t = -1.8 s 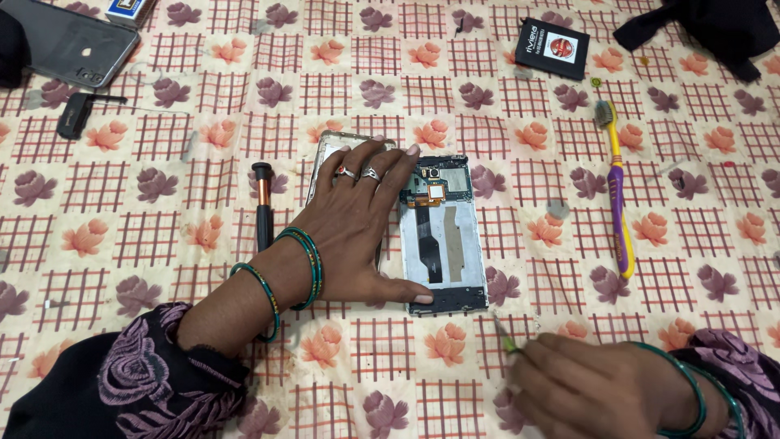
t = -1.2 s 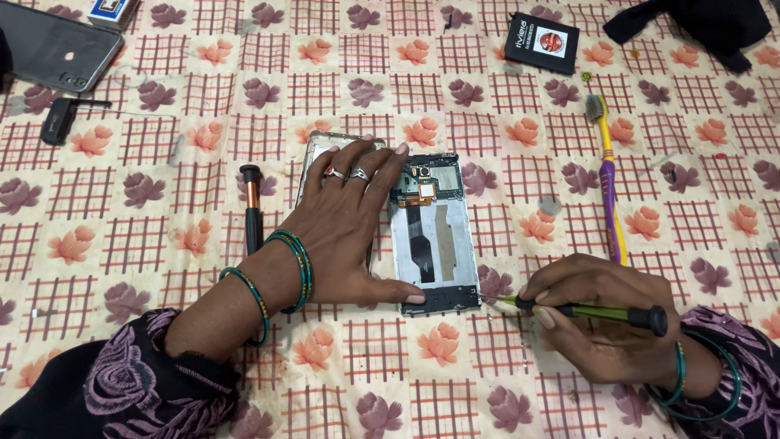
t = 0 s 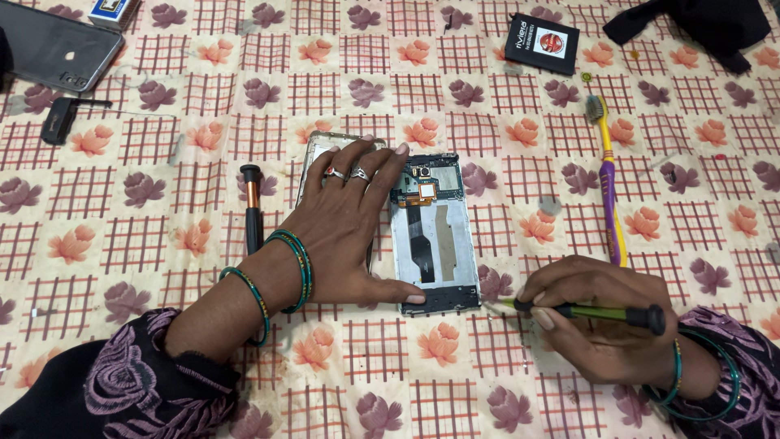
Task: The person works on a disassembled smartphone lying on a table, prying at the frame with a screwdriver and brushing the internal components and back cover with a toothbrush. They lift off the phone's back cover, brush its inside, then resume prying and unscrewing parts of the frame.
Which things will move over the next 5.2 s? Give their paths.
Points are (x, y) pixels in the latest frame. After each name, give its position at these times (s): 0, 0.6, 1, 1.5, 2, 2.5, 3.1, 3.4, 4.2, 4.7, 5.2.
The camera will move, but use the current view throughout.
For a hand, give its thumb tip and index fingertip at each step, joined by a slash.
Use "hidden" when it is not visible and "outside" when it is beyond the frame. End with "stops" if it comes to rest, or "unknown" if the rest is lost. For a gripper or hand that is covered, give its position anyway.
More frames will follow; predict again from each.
green and black screwdriver: (570, 311) (560, 305) (537, 293) (549, 282) (544, 283) (545, 285) (554, 291) (562, 314) (457, 353) (456, 354) (447, 349)
left hand: (414, 301)/(393, 154) (414, 299)/(393, 154) (413, 299)/(394, 154) (415, 299)/(394, 154) (414, 298)/(393, 155) (416, 298)/(396, 155) (415, 299)/(394, 154) (416, 299)/(395, 155) (428, 284)/(405, 146) stops
right hand: (536, 311)/(541, 299) (533, 315)/(543, 283) (514, 307)/(506, 264) (523, 304)/(533, 266) (519, 302)/(526, 264) (519, 303)/(528, 267) (528, 306)/(539, 273) (534, 326)/(543, 292) (490, 400)/(487, 386) (492, 402)/(489, 389) (501, 404)/(476, 384)

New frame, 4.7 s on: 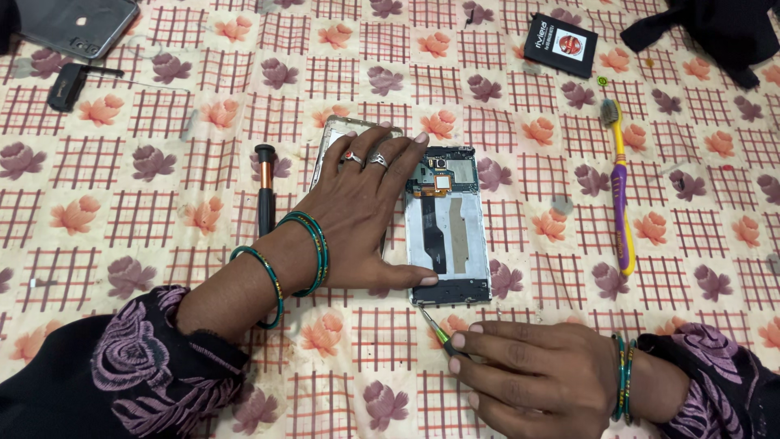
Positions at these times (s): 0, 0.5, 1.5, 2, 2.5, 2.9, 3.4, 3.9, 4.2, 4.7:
green and black screwdriver: (455, 350) (449, 345) (464, 285) (481, 280) (475, 295) (476, 296) (482, 290) (486, 246) (487, 239) (485, 233)
left hand: (425, 281)/(412, 143) (425, 277)/(410, 142) (425, 279)/(415, 142) (428, 279)/(418, 139) (428, 280)/(420, 142) (428, 280)/(419, 140) (429, 265)/(422, 142) (428, 249)/(423, 141) stops
right hand: (489, 399)/(487, 386) (499, 402)/(477, 379) (456, 307)/(464, 261) (463, 299)/(458, 259) (461, 309)/(449, 278) (460, 306)/(451, 276) (464, 298)/(456, 274) (469, 265)/(468, 227) (474, 261)/(469, 224) (474, 254)/(471, 220)

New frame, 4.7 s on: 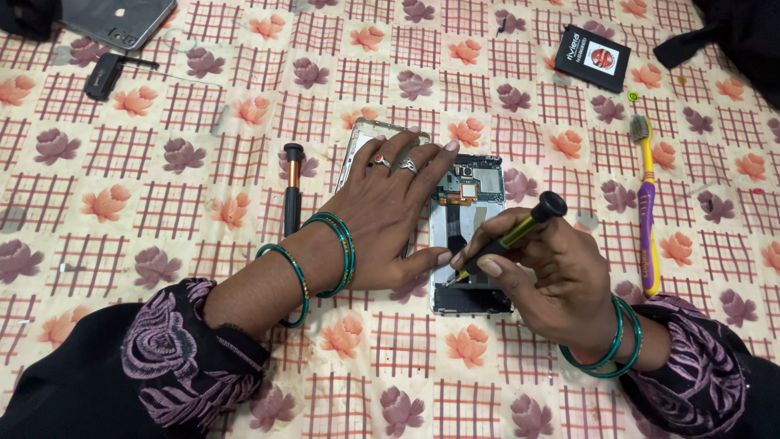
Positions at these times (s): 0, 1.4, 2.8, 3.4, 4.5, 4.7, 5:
green and black screwdriver: (502, 243) (504, 245) (513, 239) (510, 203) (495, 241) (496, 240) (491, 245)
left hand: (443, 255)/(444, 147) (442, 257)/(444, 149) (428, 229)/(441, 151) (422, 225)/(444, 147) stops
right hand: (490, 263)/(489, 228) (484, 265)/(485, 235) (500, 256)/(501, 225) (504, 218)/(508, 196) (486, 248)/(485, 233) (482, 248)/(482, 232) (470, 253)/(472, 227)

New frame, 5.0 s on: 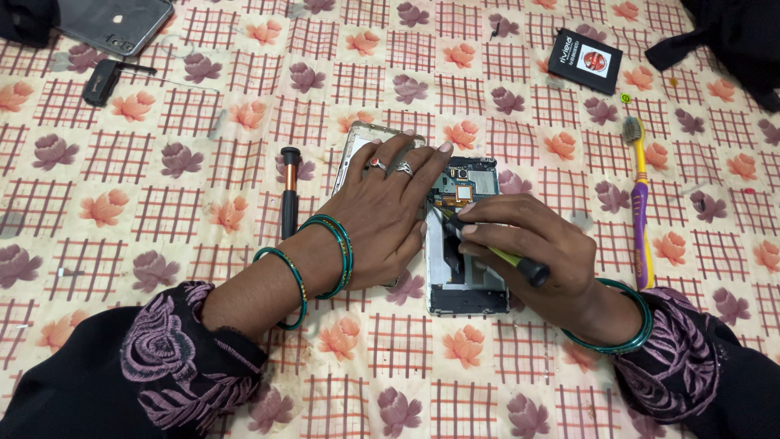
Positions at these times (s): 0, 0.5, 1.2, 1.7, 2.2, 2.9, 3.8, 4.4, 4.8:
green and black screwdriver: (487, 246) (489, 243) (591, 136) (525, 221) (608, 152) (562, 125) stops
left hand: (418, 229)/(437, 150) (416, 230)/(453, 166) (446, 298)/(428, 144) (428, 323)/(424, 148) (428, 322)/(422, 151) (432, 325)/(427, 155) stops
right hand: (467, 254)/(468, 229) (468, 240)/(469, 225) (581, 144)/(567, 137) (504, 321)/(499, 163) (647, 113)/(593, 153) (540, 140)/(550, 113) (535, 145)/(548, 121) stops

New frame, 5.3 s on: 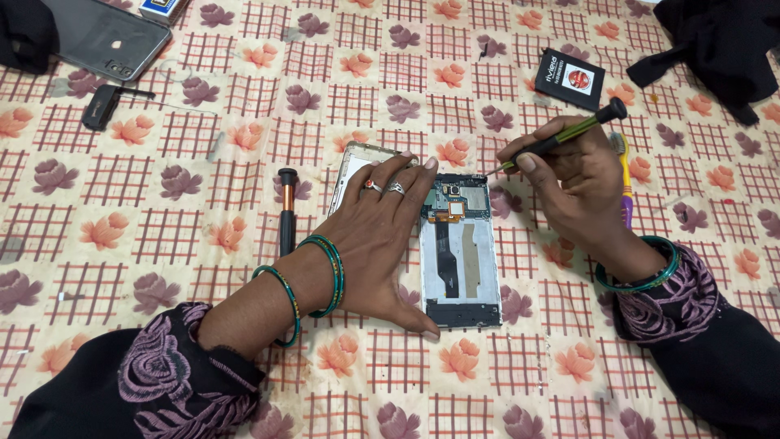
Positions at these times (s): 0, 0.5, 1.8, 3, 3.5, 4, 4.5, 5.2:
green and black screwdriver: (553, 140) (550, 143) (568, 127) (537, 194) stops
yellow and purple toothbrush: (628, 212) (628, 212) hidden (648, 178) (559, 160) (560, 157) (564, 154) (558, 159)
right hand: (526, 157)/(536, 136) (523, 160)/(534, 136) (537, 142)/(542, 109) (628, 161)/(621, 153) (533, 174)/(519, 151) (540, 167)/(536, 152) (542, 171)/(541, 157) (539, 175)/(538, 161)

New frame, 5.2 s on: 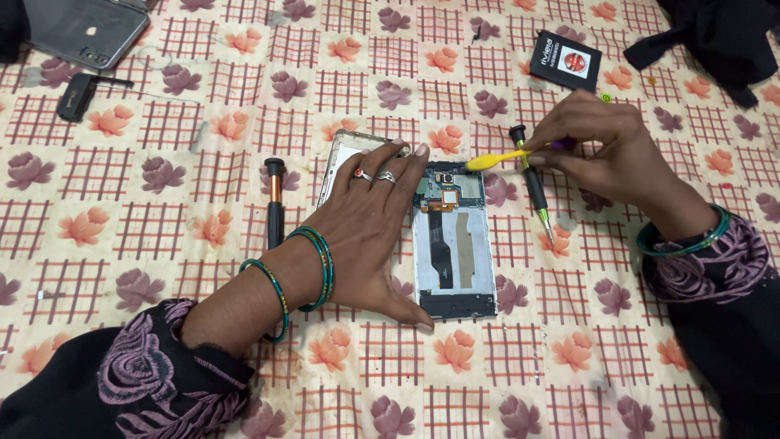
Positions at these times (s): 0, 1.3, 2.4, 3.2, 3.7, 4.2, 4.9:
yellow and purple toothbrush: (555, 146) (548, 146) (545, 150) (568, 144) (566, 147) (566, 168) (555, 160)
right hand: (535, 163)/(534, 148) (527, 163)/(525, 149) (521, 160)/(520, 148) (545, 160)/(547, 149) (547, 166)/(547, 155) (550, 187)/(547, 175) (539, 181)/(534, 170)

